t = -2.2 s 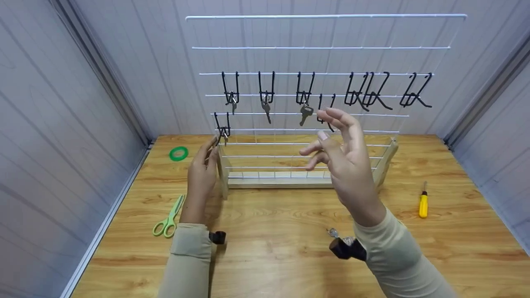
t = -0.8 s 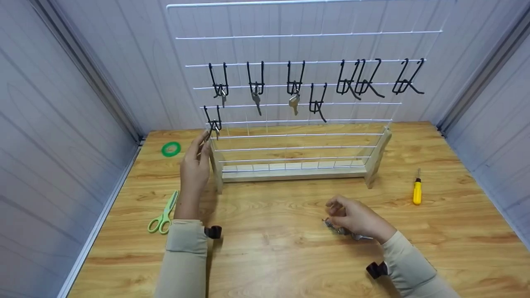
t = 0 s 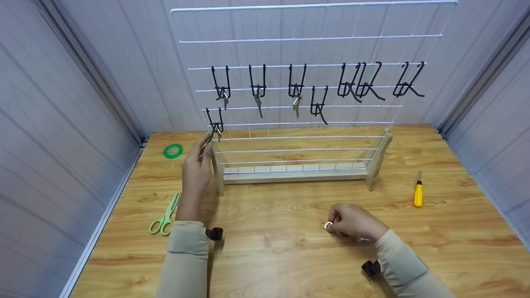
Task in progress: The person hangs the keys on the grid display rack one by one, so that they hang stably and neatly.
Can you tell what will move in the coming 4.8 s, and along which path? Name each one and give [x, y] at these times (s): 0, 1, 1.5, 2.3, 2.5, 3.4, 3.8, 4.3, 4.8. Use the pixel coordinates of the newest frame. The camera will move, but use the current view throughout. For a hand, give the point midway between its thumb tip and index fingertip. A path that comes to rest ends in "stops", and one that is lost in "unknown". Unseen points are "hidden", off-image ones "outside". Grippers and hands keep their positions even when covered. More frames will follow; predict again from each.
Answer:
silver key with ring: [329, 226] [325, 222] [324, 220] [322, 182] [320, 173] [322, 142] [323, 135] [318, 121] [318, 121]
right hand: [326, 225] [323, 225] [314, 211] [320, 173] [322, 165] [327, 132] [328, 125] [328, 134] [342, 146]

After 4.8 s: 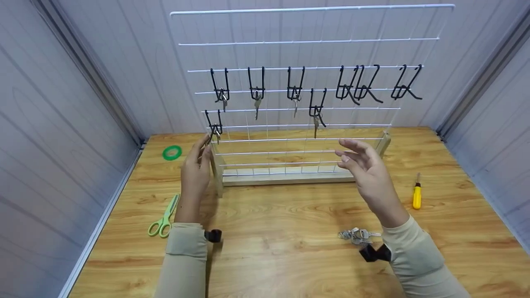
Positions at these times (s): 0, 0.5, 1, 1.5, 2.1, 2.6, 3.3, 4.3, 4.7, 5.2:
silver key with ring: [365, 234] [365, 234] [365, 234] [364, 235] [364, 239] [365, 240] [365, 243] [368, 257] stops
right hand: [341, 148] [354, 169] [358, 201] [358, 230] [358, 233] [359, 233] [359, 238] [359, 243] [361, 241] [361, 237]

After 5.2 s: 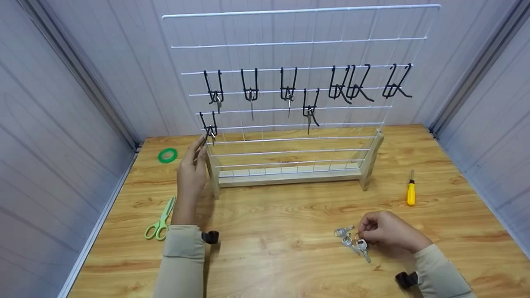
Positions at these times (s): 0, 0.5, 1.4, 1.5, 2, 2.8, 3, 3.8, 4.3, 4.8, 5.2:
silver key with ring: [363, 249] [361, 240] [349, 217] [349, 216] [352, 205] [346, 150] [346, 136] [343, 121] [342, 110] stops
right hand: [357, 234] [353, 226] [353, 207] [354, 206] [358, 191] [354, 136] [354, 122] [352, 103] [348, 102] [353, 123] [345, 150]

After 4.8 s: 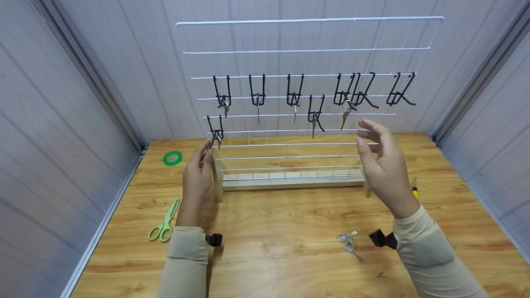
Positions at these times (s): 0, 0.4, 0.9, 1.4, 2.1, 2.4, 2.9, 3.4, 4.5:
right hand: [357, 129] [349, 156] [334, 213] [334, 227] [335, 236] [334, 236] [336, 238] [335, 238] [332, 235]

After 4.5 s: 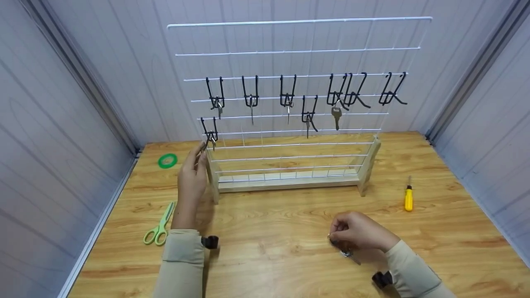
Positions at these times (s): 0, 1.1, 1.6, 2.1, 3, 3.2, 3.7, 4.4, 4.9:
silver key with ring: [333, 240] [327, 214] [337, 200] [348, 187] [362, 147] [365, 137] [363, 125] [361, 121] [352, 108]
right hand: [328, 235] [329, 208] [341, 191] [353, 175] [371, 134] [372, 126] [373, 110] [367, 107] [365, 125]

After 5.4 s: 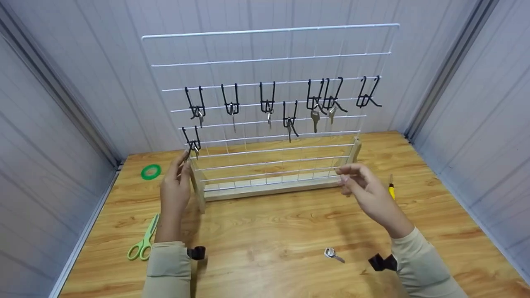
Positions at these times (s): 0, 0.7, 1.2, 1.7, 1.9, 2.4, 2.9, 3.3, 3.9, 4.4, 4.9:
silver key with ring: [332, 254] [332, 254] [332, 254] [331, 253] [330, 254] [327, 254] [326, 255] [322, 253] [317, 235] [328, 212] [354, 188]
right hand: [339, 172] [329, 224] [333, 245] [329, 253] [327, 254] [325, 255] [326, 252] [324, 247] [317, 231] [328, 202] [352, 174]

